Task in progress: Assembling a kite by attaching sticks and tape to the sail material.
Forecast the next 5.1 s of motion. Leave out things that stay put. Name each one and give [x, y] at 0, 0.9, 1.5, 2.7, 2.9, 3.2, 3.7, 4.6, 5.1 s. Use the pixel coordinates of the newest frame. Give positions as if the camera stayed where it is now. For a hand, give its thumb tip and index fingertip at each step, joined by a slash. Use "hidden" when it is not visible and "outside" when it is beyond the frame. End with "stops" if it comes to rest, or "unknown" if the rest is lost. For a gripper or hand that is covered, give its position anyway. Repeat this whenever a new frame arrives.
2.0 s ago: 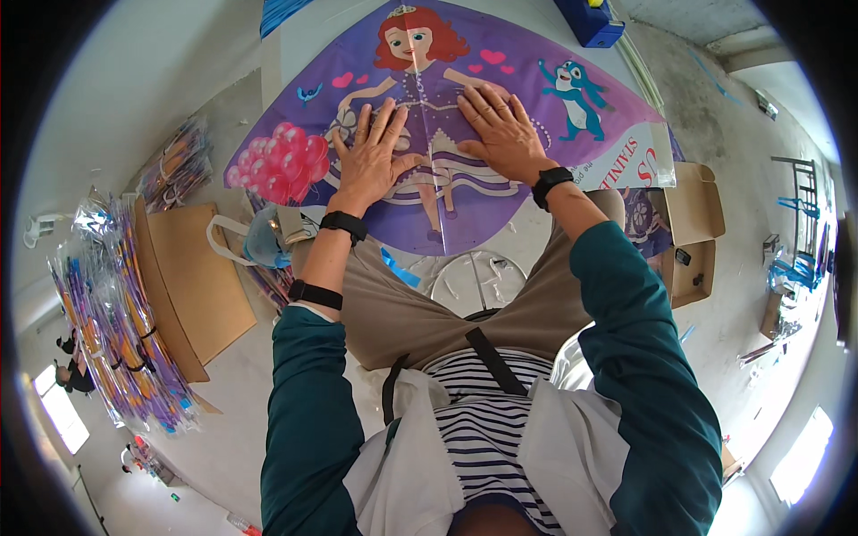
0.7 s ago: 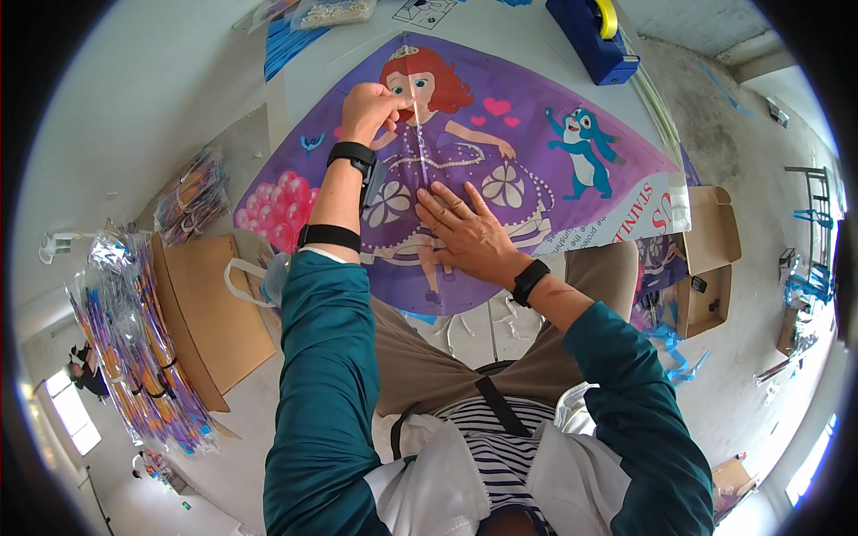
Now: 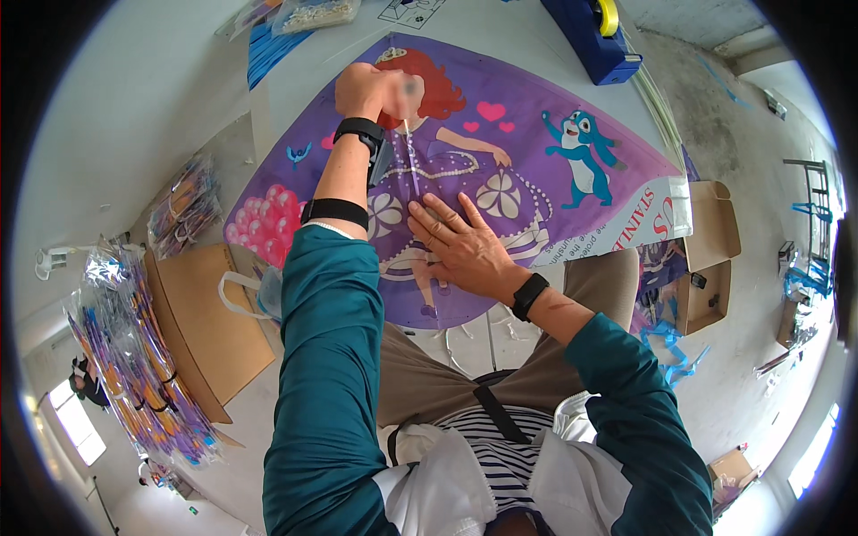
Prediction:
blue ribbon strip: hidden hidden hidden [312, 316] [268, 340] [315, 379] [568, 422] [488, 428] [475, 405]
left hand: [403, 74]/[391, 86] [376, 207]/[359, 155] [376, 244]/[363, 187] [301, 309]/[303, 314] [260, 334]/[262, 333] [312, 382]/[313, 381] [539, 446]/[548, 435] [476, 426]/[480, 410] [445, 387]/[442, 359]
right hand: [430, 272]/[416, 221] [601, 172]/[622, 142] [624, 180]/[641, 154] [601, 269]/[609, 270] [569, 275]/[578, 272] [406, 368]/[402, 348] [565, 432]/[574, 427] [512, 442]/[528, 433] [501, 438]/[524, 431]

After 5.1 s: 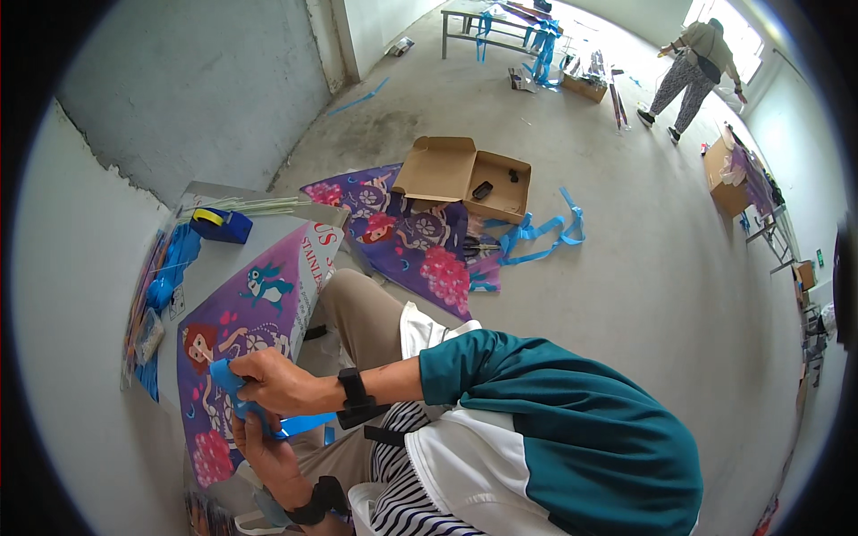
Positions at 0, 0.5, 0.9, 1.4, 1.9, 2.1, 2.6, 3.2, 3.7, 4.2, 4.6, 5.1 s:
blue ribbon strip: [247, 402] [249, 419] [279, 451] [289, 301] [355, 290] [345, 301] [333, 316] [352, 309] [314, 366] [291, 414] [319, 367] [347, 328]
blue ribbon strip: hidden hidden [278, 484] outside outside outside outside [296, 520] hidden hidden hidden hidden
left hand: [244, 412]/[239, 404] [262, 445]/[264, 438] [314, 501]/[323, 501] outside outside outside outside [284, 522]/[283, 517] [290, 522]/[282, 523] [264, 407]/[267, 392] [282, 350]/[275, 336] [296, 305]/[289, 290]
right hand: [246, 396]/[253, 384] [259, 411]/[261, 412] [228, 380]/[224, 381] [246, 181]/[243, 182] [288, 184]/[284, 186] [290, 191]/[286, 193] [273, 219]/[271, 219] [299, 207]/[296, 206] [285, 303]/[272, 305] [267, 403]/[275, 406] [296, 363]/[311, 364] [301, 303]/[296, 306]

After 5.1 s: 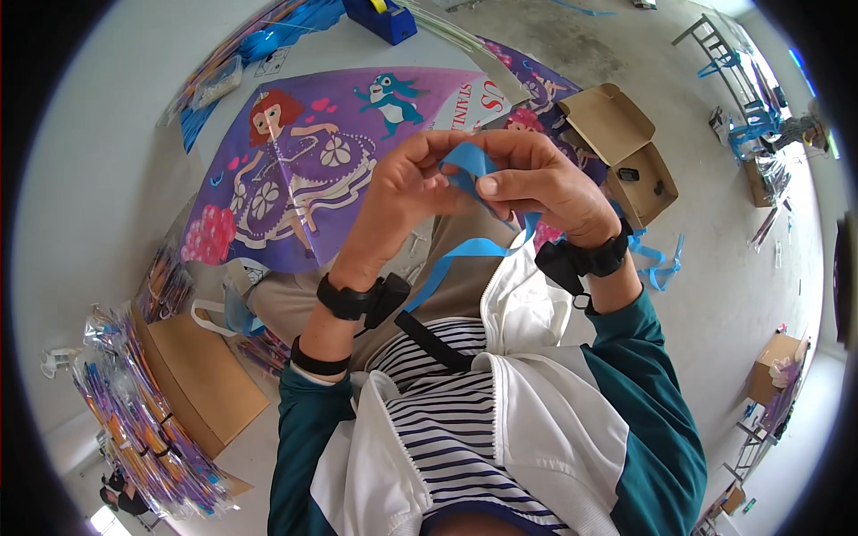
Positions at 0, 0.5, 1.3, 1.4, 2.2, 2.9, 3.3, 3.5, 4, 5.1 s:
blue ribbon strip: [503, 245] [529, 240] [506, 178] [515, 170] [488, 124] [485, 127] [510, 130] [478, 110] [465, 114] [479, 146]
left hand: [459, 169]/[461, 143] [400, 168]/[415, 160] [445, 123]/[437, 132] [465, 124]/[456, 133] [458, 121]/[467, 104] [452, 83]/[454, 84] [458, 87]/[461, 88] [455, 91]/[455, 93] [435, 108]/[432, 87] [451, 85]/[447, 75]
right hand: [482, 180]/[459, 170] [523, 189]/[496, 154] [589, 178]/[586, 149] [533, 154]/[525, 127] [479, 114]/[479, 120] [522, 182]/[522, 168] [563, 191]/[563, 166] [489, 135]/[493, 107] [480, 132]/[468, 141] [483, 125]/[468, 125]

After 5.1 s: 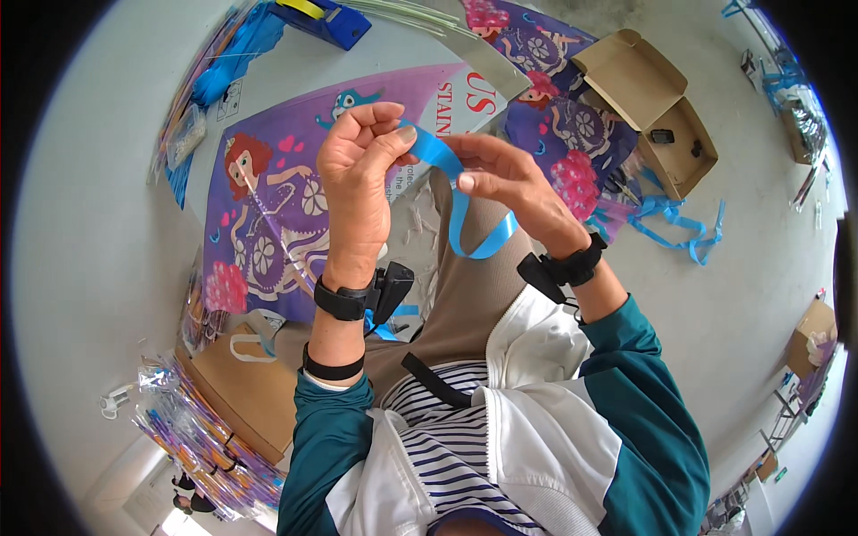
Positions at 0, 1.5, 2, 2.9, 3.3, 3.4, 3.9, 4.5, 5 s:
blue ribbon strip: [459, 201] [463, 99] [486, 118] [490, 114] [484, 111] [483, 110] [480, 111] [471, 91] [473, 107]
left hand: [403, 130]/[396, 112] [452, 123]/[451, 94] [449, 122]/[450, 95] [465, 119]/[460, 95] [466, 119]/[460, 97] [466, 118]/[460, 95] [464, 122]/[459, 94] [481, 109]/[476, 83] [459, 119]/[454, 98]
right hand: [460, 171]/[446, 160] [470, 106]/[471, 114] [514, 147]/[522, 162] [344, 3]/[353, 9] [341, 8]/[351, 11] [345, 9]/[353, 11] [355, 16]/[359, 19] [420, 24]/[416, 16] [456, 60]/[446, 58]

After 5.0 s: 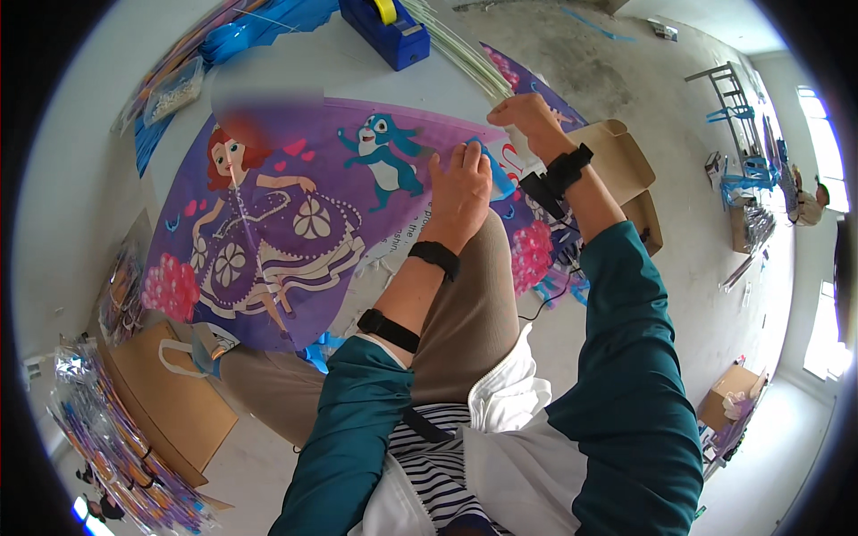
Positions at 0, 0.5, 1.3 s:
right hand: [493, 123]/[483, 116] [481, 135]/[477, 130] [474, 140]/[485, 136]

